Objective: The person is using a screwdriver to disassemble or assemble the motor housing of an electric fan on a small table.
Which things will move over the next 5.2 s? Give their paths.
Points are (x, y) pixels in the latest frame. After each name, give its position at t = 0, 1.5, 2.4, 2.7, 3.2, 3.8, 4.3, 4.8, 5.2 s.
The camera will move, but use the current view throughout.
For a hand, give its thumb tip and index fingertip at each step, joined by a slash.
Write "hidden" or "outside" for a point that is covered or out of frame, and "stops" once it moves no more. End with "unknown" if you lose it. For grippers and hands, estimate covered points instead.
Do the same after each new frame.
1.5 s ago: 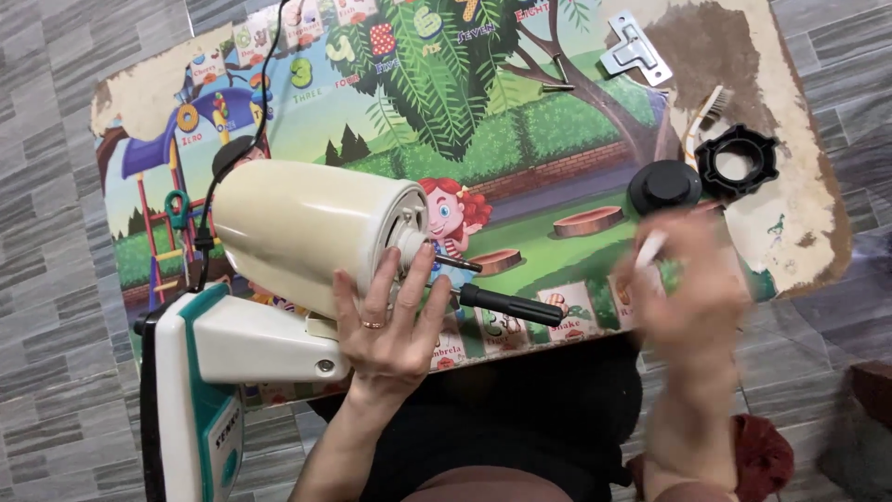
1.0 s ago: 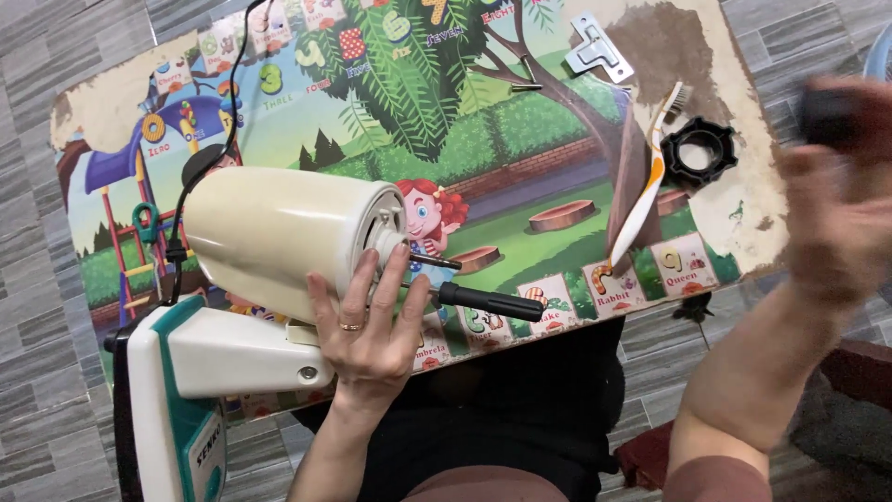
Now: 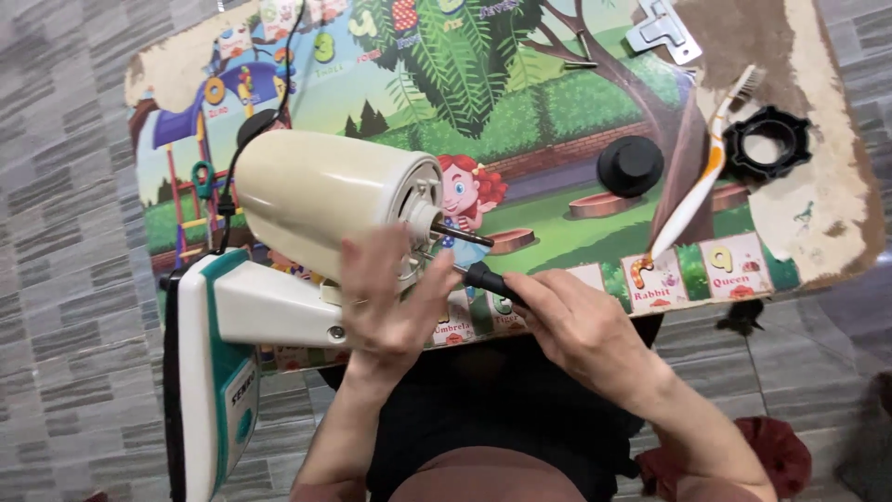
cream and teal electric fan body: (307, 230) (317, 232) (320, 216) (326, 206) (323, 203) (329, 220) (327, 218) (321, 216) (320, 214)
black-handled screwdriver: (495, 283) (479, 301) (473, 307) (468, 305) (471, 299) (508, 325) (829, 198) (869, 171) (853, 171)
black plastic ring nut: (767, 144) (767, 144) (767, 144) (767, 144) (767, 144) (767, 144) (767, 144) (821, 163) (811, 171)
left hand: (453, 272)/(439, 247) (405, 299)/(330, 213) (397, 276)/(326, 215) (395, 264)/(331, 211) (392, 265)/(333, 213) (407, 267)/(341, 219) stops
right hand: (514, 304)/(502, 269) (509, 327)/(519, 302) (495, 329)/(504, 306) (495, 332)/(505, 306) (492, 324)/(503, 312) (535, 357)/(534, 313) (781, 211)/(853, 155) (793, 209)/(864, 142) (785, 213)/(864, 144)

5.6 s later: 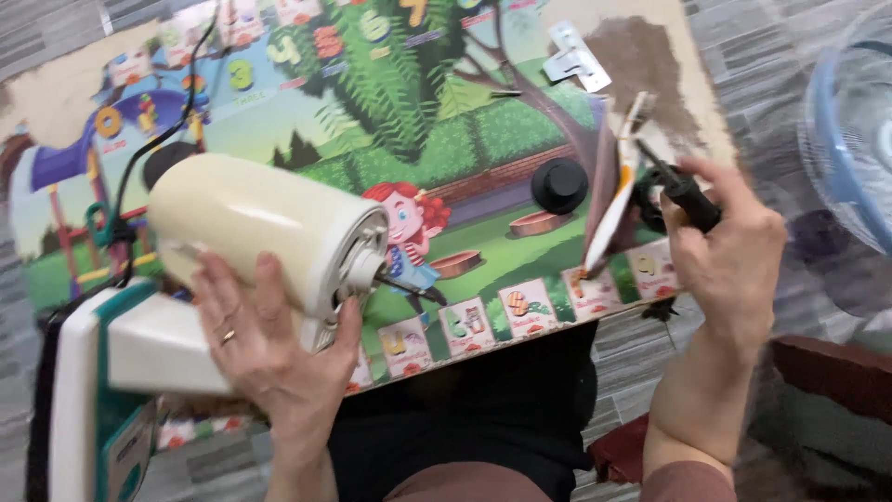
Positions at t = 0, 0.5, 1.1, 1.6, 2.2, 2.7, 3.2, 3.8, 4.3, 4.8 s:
cream and teal electric fan body: (237, 258) (245, 264) (252, 280) (232, 292) (158, 305) (168, 323) (199, 286) (205, 282) (206, 277) (203, 266)
black-handled screwdriver: (679, 185) (564, 180) (443, 289) (390, 286) (190, 301) (278, 323) (426, 158) (370, 188) (380, 146) (367, 153)
black plastic ring nut: (655, 198) (692, 197) stops
left hand: (349, 297)/(269, 256) (378, 321)/(275, 272) (338, 315)/(269, 308) (308, 337)/(211, 297) (234, 345)/(70, 286) (309, 347)/(140, 308) (333, 304)/(220, 311) (342, 302)/(255, 320) (343, 295)/(271, 317) (340, 288)/(295, 291)
right hand: (678, 204)/(692, 157) (566, 185)/(577, 151) (437, 332)/(422, 301) (395, 333)/(378, 331) (224, 338)/(231, 361) (290, 358)/(284, 360) (421, 205)/(421, 184) (364, 223)/(371, 211) (381, 205)/(389, 202) (362, 212)/(366, 199)

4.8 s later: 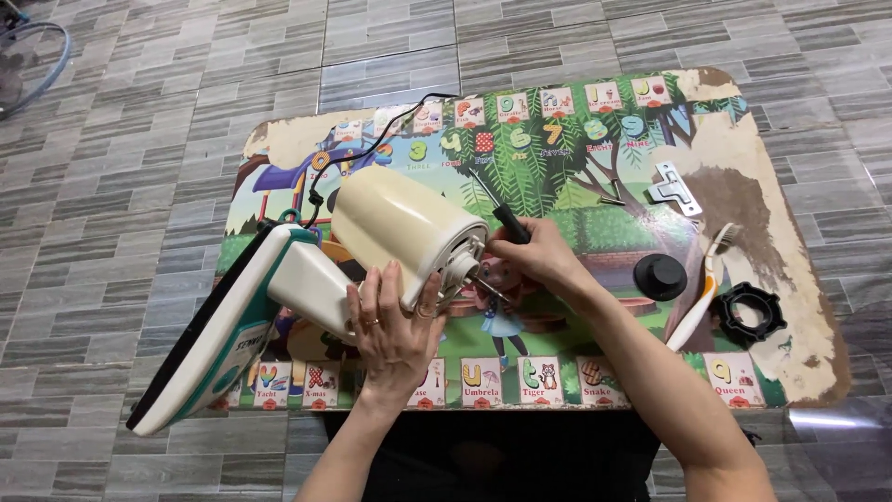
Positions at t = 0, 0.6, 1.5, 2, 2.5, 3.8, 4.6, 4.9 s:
black-handled screwdriver: (505, 216) (544, 210) (573, 368) (565, 372) (564, 374) (551, 375) (540, 303) (538, 299)
small silver screw: hidden hidden (493, 327) (496, 334) (499, 334) (496, 336) (486, 262) (486, 260)
left hand: (447, 309)/(440, 275) (468, 331)/(453, 291) (481, 331)/(490, 321) (485, 334)/(494, 325) (492, 337)/(499, 328) (509, 359)/(506, 318) (441, 292)/(403, 249) (453, 291)/(422, 237)
right hand: (488, 253)/(492, 248) (526, 257)/(528, 251) (578, 385)/(576, 348) (568, 388)/(568, 354) (570, 391)/(570, 356) (549, 391)/(550, 356) (543, 318)/(545, 288) (538, 312)/(539, 285)

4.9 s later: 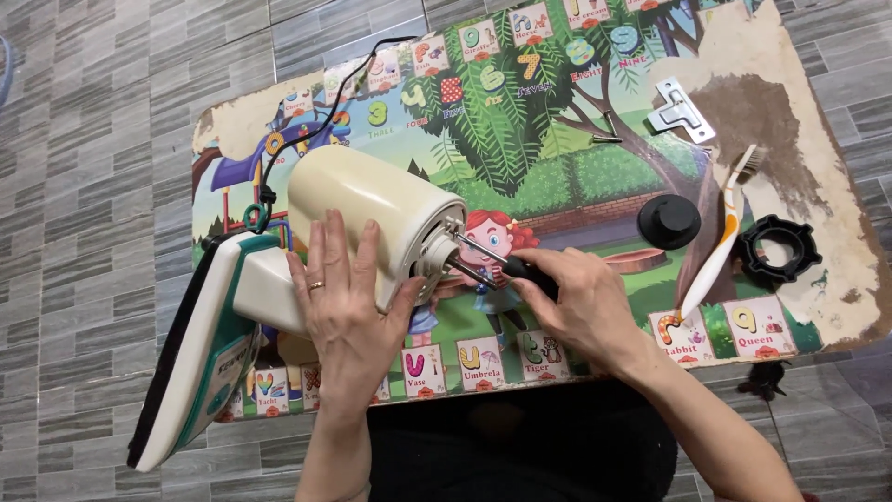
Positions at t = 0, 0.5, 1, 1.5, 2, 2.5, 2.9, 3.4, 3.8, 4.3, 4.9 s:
left hand: (420, 277)/(372, 223) (428, 279)/(381, 225) (367, 238)/(341, 192) (357, 179)/(336, 150) (356, 182)/(336, 150) (360, 191)/(332, 152) stops
right hand: (520, 283)/(518, 251) (517, 278)/(517, 250) (539, 283)/(531, 261) (545, 274)/(541, 256) (560, 276)/(568, 254) (572, 297)/(584, 258) (562, 293)/(586, 257) (561, 285)/(574, 263) (554, 289)/(561, 263) (572, 284)/(589, 261) (558, 281)/(571, 264)

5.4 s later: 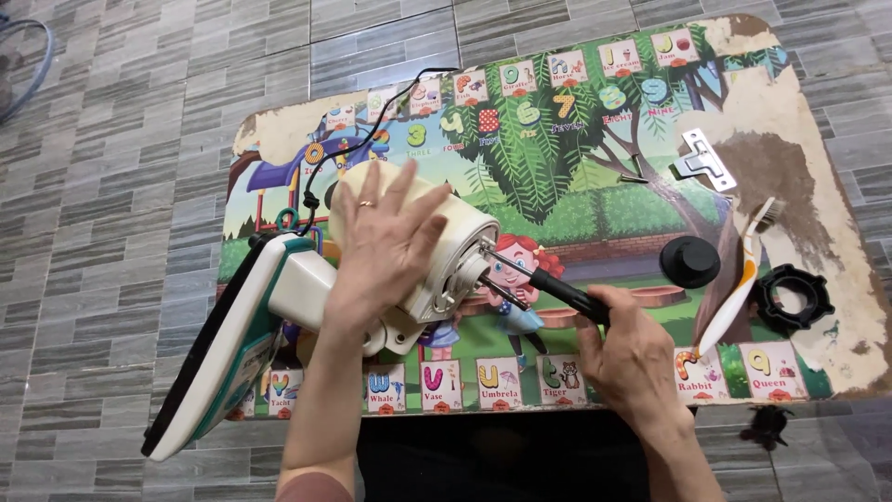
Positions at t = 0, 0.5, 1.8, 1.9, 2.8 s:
left hand: (440, 219)/(445, 188) (453, 224)/(455, 199) (462, 226)/(466, 201) (459, 224)/(465, 200) (472, 321)/(468, 209)
right hand: (583, 317)/(601, 285) (575, 324)/(588, 303) (574, 311)/(585, 284) (573, 310)/(578, 288) (600, 309)/(605, 279)

